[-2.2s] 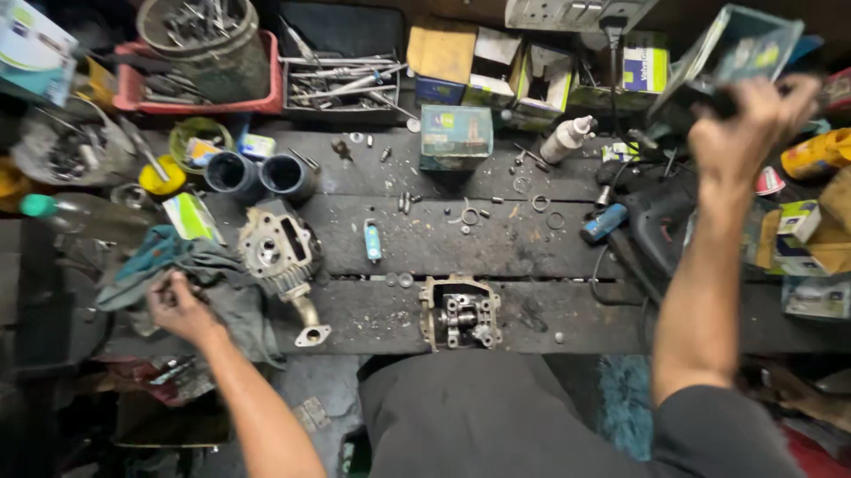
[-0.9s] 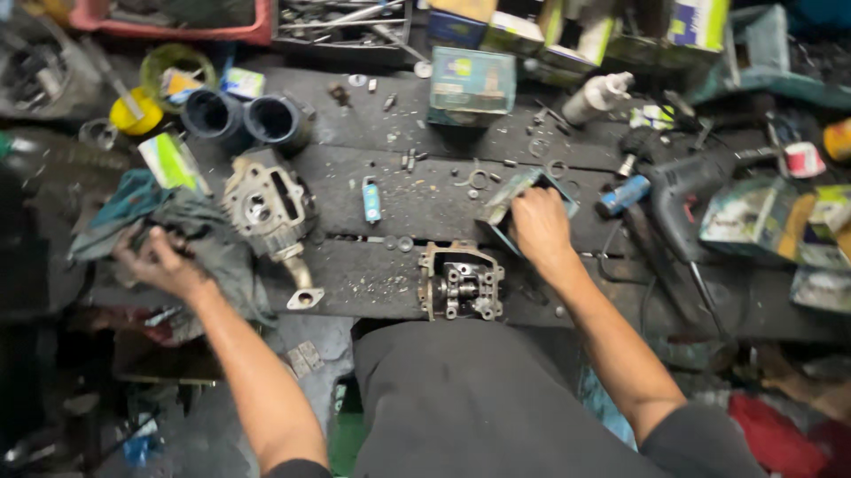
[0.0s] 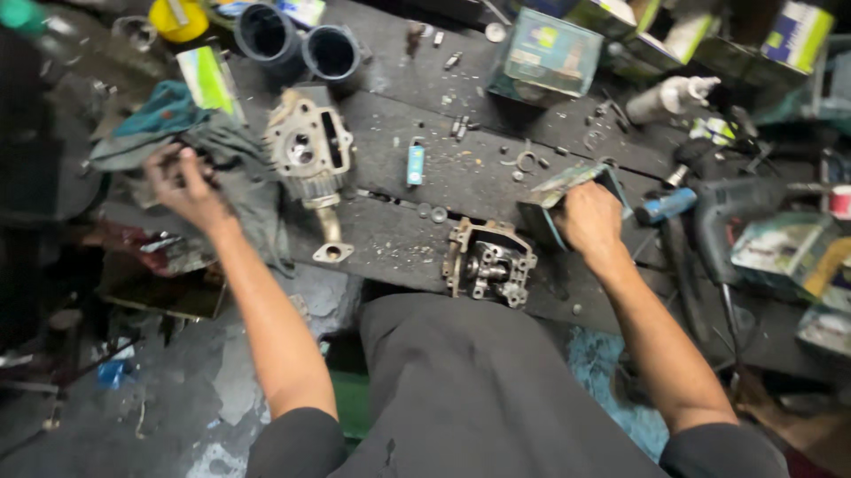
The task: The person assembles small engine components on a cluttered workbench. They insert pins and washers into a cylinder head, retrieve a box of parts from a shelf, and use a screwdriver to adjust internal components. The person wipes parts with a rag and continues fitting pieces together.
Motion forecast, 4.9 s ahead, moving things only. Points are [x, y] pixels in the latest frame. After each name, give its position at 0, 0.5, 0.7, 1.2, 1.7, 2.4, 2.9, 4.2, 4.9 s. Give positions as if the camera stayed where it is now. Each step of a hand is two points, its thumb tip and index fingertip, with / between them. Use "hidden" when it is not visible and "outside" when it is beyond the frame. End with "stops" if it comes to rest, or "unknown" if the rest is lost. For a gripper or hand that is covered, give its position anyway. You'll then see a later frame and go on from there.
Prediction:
small metal sleeve (valve guide): hidden [585, 230] [587, 252] [592, 272] [584, 284] [550, 263] [516, 276] [455, 244] [509, 236]
left hand: [186, 150]/[178, 151] [182, 154]/[171, 154] [185, 149]/[166, 147] [189, 168]/[177, 167] [575, 295]/[593, 259] [535, 285]/[554, 265] [509, 280]/[513, 260] [456, 245]/[448, 230] [509, 241]/[517, 233]
right hand: [558, 211]/[571, 199] [577, 239]/[584, 213] [581, 258]/[592, 240] [582, 281]/[596, 259] [580, 287]/[589, 273] [561, 272]/[567, 250] [531, 280]/[535, 273] [778, 174]/[779, 166] [595, 266]/[579, 272]

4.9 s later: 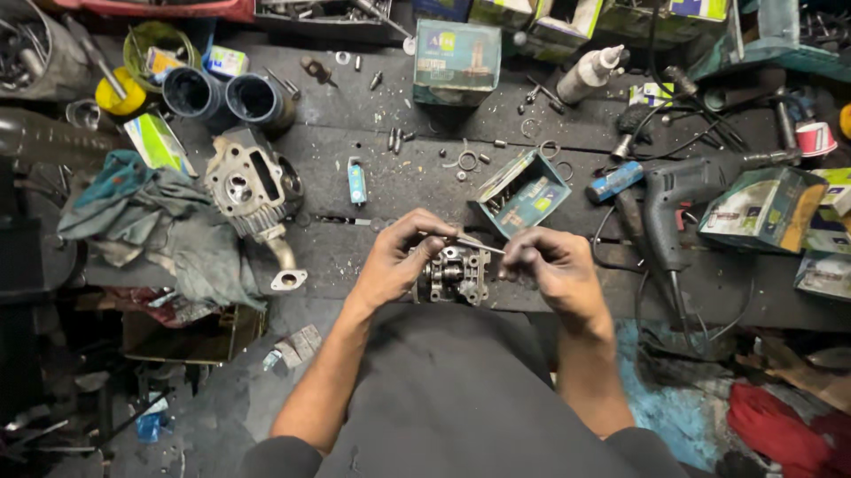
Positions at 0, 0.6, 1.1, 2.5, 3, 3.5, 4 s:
teal and grey rag: [162, 226] [162, 226] [162, 226] [162, 226] [162, 226] [162, 226] [176, 208]
small metal sleeve (valve guide): [439, 235] [445, 239] [448, 251] [427, 253] [374, 256] [325, 233] hidden
thin steel engine valve: [481, 246] [478, 248] [468, 258] hidden [407, 275] [400, 284] [441, 230]
left hand: [440, 240]/[447, 231] [438, 246]/[446, 230] [431, 260]/[448, 239] [415, 254]/[410, 257] [397, 259]/[396, 263] [343, 245]/[345, 239] [137, 188]/[91, 181]
right hand: [521, 250]/[512, 258] [508, 253]/[503, 262] [485, 263]/[482, 271] [431, 281]/[436, 278] [417, 287]/[413, 289] [420, 313]/[420, 303] [466, 257]/[462, 258]

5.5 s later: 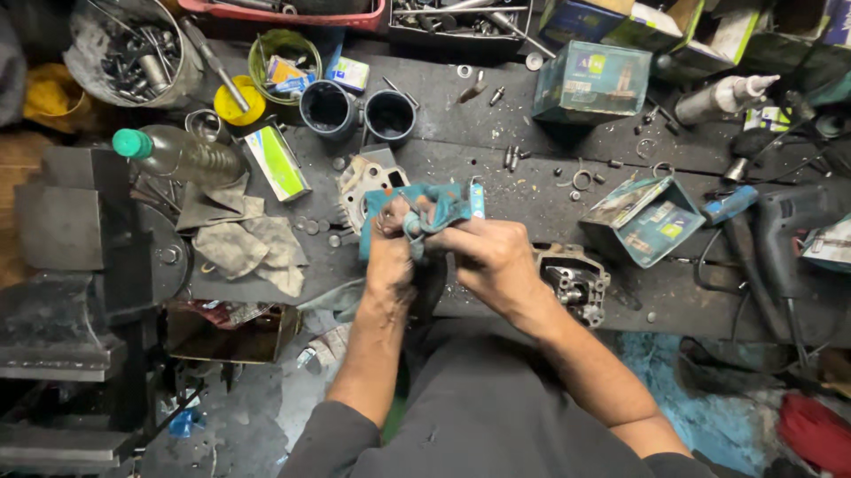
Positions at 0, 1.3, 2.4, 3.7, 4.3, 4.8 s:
teal and grey rag: [415, 219] [352, 245] stops
small metal sleeve (valve guide): hidden [592, 258] [613, 304] hidden [607, 296] [627, 321]
thin steel engine valve: [432, 239] [610, 289] [610, 310] [640, 250] [625, 307] [624, 315]
left hand: [433, 214]/[410, 222] [592, 269]/[597, 254] [619, 319]/[619, 307] [610, 316]/[620, 307] [597, 299]/[618, 288] [621, 331]/[641, 313]
right hand: [459, 260]/[436, 243] [639, 316]/[642, 329] [624, 333]/[618, 336] [659, 285]/[655, 274] [667, 333]/[656, 329] [650, 328]/[633, 325]

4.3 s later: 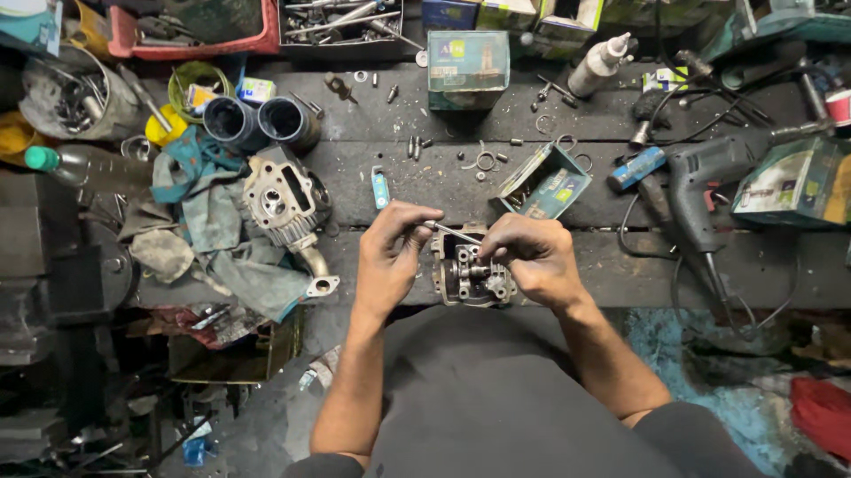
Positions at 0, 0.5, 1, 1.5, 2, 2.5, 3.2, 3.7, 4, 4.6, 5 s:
small metal sleeve (valve guide): [431, 224] [451, 244] [428, 223] [447, 224] [428, 211] [426, 192] [441, 215] [467, 222] [457, 227] [431, 212] [454, 226]
left hand: [427, 229]/[435, 213] [451, 256]/[458, 233] [429, 222]/[432, 221] [442, 220]/[444, 221] [436, 215]/[431, 215] [434, 194]/[434, 181] [439, 224]/[451, 203] [469, 232]/[468, 194] [458, 224]/[459, 204] [452, 227]/[448, 218] [459, 237]/[456, 225]
right hand: [511, 257]/[489, 252] [501, 257]/[477, 254] [493, 280]/[474, 263] [482, 277]/[461, 255] [468, 266]/[462, 256] [496, 271]/[482, 260] [518, 254]/[505, 253] [494, 265]/[479, 252] [492, 278]/[476, 253] [489, 284]/[475, 260] [499, 294]/[478, 262]

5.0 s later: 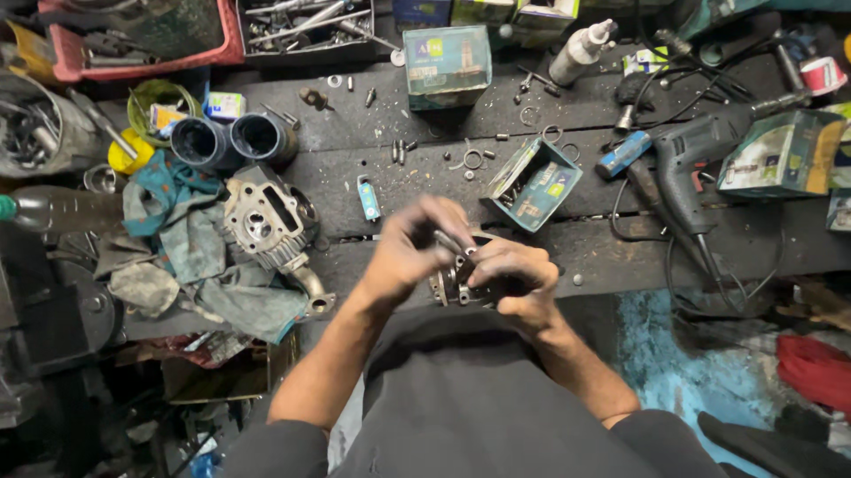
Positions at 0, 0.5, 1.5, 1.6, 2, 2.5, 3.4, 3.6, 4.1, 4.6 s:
small metal sleeve (valve guide): [449, 243] [427, 222] [418, 212] [421, 214] [425, 210] [463, 235] [453, 219] [441, 216] [448, 259] [471, 255]
thin steel engine valve: [471, 259] [458, 248] [460, 241] [462, 242] [458, 238] [472, 246] [465, 238] [463, 242] [463, 270] hidden
left hand: [455, 255]/[451, 241] [448, 242]/[444, 229] [408, 220]/[424, 205] [413, 223]/[426, 207] [430, 217]/[433, 211] [463, 240]/[472, 236] [453, 230]/[473, 228] [439, 225]/[459, 231] [456, 265]/[456, 254] [469, 268]/[485, 280]
right hand: [501, 311]/[475, 275] [499, 308]/[481, 273] [498, 282]/[483, 270] [502, 283]/[485, 270] [500, 282]/[481, 267] [485, 285]/[475, 263] [489, 274]/[473, 253] [490, 279]/[474, 261] [472, 304]/[465, 277] [492, 295]/[497, 281]

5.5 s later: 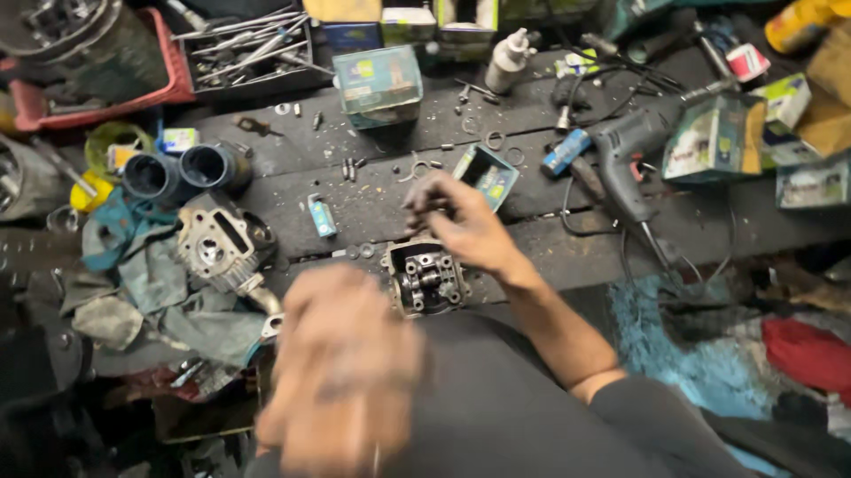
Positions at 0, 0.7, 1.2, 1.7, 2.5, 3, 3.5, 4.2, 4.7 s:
small metal sleeve (valve guide): hidden [402, 227] [425, 241] [419, 240] [397, 218] [411, 232] hidden hidden [97, 304]
thin steel engine valve: hidden [435, 234] [451, 242] [434, 252] [429, 240] [434, 247] [394, 227] [346, 204] [133, 280]
left hand: [388, 301]/[391, 288] [408, 236]/[413, 212] [429, 258]/[432, 227] [412, 231]/[391, 180] [395, 238]/[417, 206] [405, 227]/[421, 241] [439, 237]/[437, 227] [146, 277]/[114, 287] [137, 288]/[114, 305]
right hand: [420, 215]/[413, 205] [471, 239]/[469, 257] [473, 254]/[458, 260] [456, 274]/[446, 264] [464, 280]/[444, 262] [458, 280]/[441, 262] [438, 234]/[457, 214] [370, 222]/[353, 223] [172, 282]/[153, 288]

